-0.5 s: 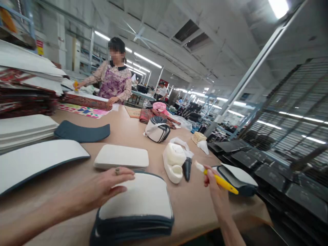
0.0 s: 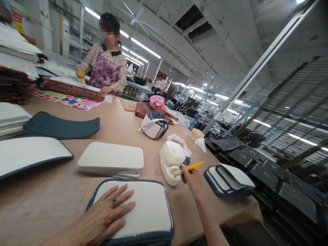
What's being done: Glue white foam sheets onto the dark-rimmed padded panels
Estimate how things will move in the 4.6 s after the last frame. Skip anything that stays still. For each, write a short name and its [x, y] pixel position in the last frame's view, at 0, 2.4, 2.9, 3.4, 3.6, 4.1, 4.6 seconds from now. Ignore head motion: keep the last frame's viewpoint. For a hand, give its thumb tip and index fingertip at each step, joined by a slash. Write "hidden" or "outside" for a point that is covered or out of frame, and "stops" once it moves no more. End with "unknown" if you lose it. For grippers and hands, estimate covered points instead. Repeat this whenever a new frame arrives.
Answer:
yellow-handled glue brush: [191, 167] [152, 143] [139, 133] [127, 131] [115, 132] [115, 136] [145, 138]
left hand: [124, 222]/[138, 206] [63, 180]/[81, 159] [84, 177]/[89, 174] [86, 171]/[96, 167] [88, 171]/[97, 167] [88, 171]/[95, 167] [91, 162]/[94, 163]
right hand: [182, 164]/[181, 169] [142, 141]/[144, 140] [131, 130]/[132, 130] [118, 130]/[120, 132] [103, 133]/[106, 137] [106, 137]/[109, 140] [136, 139]/[138, 141]

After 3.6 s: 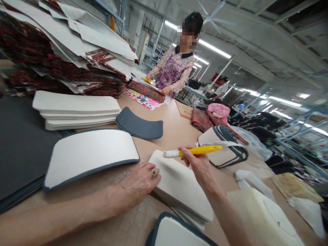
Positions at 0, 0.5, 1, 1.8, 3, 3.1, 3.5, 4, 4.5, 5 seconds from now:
yellow-handled glue brush: [194, 151] [189, 153] [234, 176] [251, 208] outside [215, 241] outside hidden outside outside
left hand: [152, 183]/[160, 182] [152, 182]/[158, 181] [158, 176]/[159, 177] [152, 161]/[161, 157] outside outside outside outside outside outside/[183, 242]
right hand: [181, 147]/[178, 151] [179, 151]/[179, 155] [220, 171]/[216, 172] [234, 200]/[232, 203] [204, 237]/[199, 237] [196, 233]/[192, 236] outside unknown

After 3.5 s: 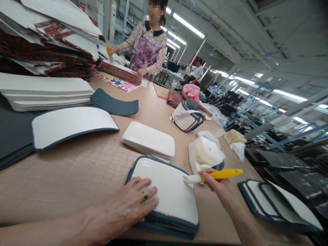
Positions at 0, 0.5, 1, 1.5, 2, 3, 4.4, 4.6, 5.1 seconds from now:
yellow-handled glue brush: [213, 176] [240, 191] [182, 200] [158, 189] [187, 196] [169, 192] [134, 168] stops
left hand: [145, 215]/[159, 204] [129, 167]/[137, 165] [165, 206]/[167, 178] [135, 178]/[151, 167] [164, 185]/[172, 172] [133, 208]/[140, 195] [133, 178]/[140, 183] [134, 178]/[139, 183] [133, 180]/[140, 182]
right hand: [202, 172]/[201, 174] [221, 176]/[215, 163] [175, 193]/[176, 182] [159, 183]/[153, 176] [183, 191]/[182, 179] [166, 187]/[163, 172] [142, 174]/[137, 161] [150, 182]/[143, 169] [163, 167]/[162, 159]

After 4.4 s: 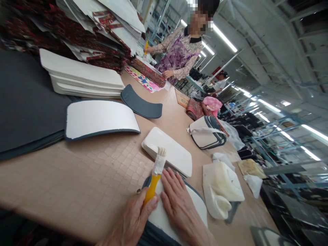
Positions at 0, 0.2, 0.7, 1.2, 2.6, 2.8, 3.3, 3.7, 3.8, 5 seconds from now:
yellow-handled glue brush: [154, 181] [154, 179] [153, 181] [152, 178] [172, 224] [251, 218] [167, 143] [129, 121] [140, 115] [253, 213]
dark-rimmed padded panel: [102, 118] [102, 118] [102, 118] [102, 118] [102, 118] [102, 118] [102, 118] [101, 119] [106, 119] [180, 203]
right hand: [160, 189]/[156, 172] [166, 200]/[160, 182] [185, 190]/[183, 178] [173, 191]/[168, 178] [158, 230]/[154, 211] [219, 208]/[214, 182] [149, 144]/[149, 142] [128, 124]/[121, 126] [133, 118]/[126, 119] unknown

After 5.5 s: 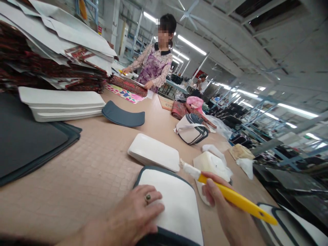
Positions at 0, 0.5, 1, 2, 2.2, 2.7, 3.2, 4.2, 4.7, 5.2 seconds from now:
yellow-handled glue brush: [225, 192] [176, 169] [198, 195] [213, 172] [183, 160] [185, 153] [197, 168] [233, 211] [227, 218] [217, 218]
white foam sheet: [155, 151] [155, 151] [155, 151] [155, 151] [157, 151] [158, 144] [186, 189] [179, 212] [173, 201] [171, 200]
left hand: [153, 224]/[160, 211] [147, 245]/[162, 218] [150, 180]/[157, 171] [141, 155]/[147, 145] [137, 154]/[146, 142] [139, 137]/[140, 137] [147, 161]/[151, 138] [137, 203]/[147, 186] [142, 195]/[147, 181] [147, 193]/[147, 179]
right hand: [207, 177]/[201, 172] [167, 165]/[168, 171] [184, 190]/[182, 196] [204, 167]/[195, 158] [176, 169]/[174, 156] [180, 156]/[179, 147] unknown

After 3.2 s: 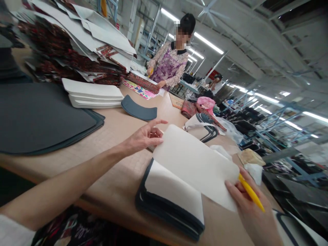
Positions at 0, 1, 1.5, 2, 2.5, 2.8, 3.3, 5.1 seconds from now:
yellow-handled glue brush: [204, 160] [235, 199] [229, 205] [219, 205] [218, 211] [219, 219] [213, 215] hidden
white foam sheet: [196, 166] [186, 191] [178, 183] [175, 182] [172, 181] [177, 180] [170, 178] [170, 178]
left hand: [164, 142]/[167, 126] [150, 179]/[158, 168] [154, 174]/[158, 165] [159, 173]/[158, 163] [154, 166]/[155, 163] [199, 196]/[208, 202] [189, 192]/[201, 191] [142, 115]/[141, 108]

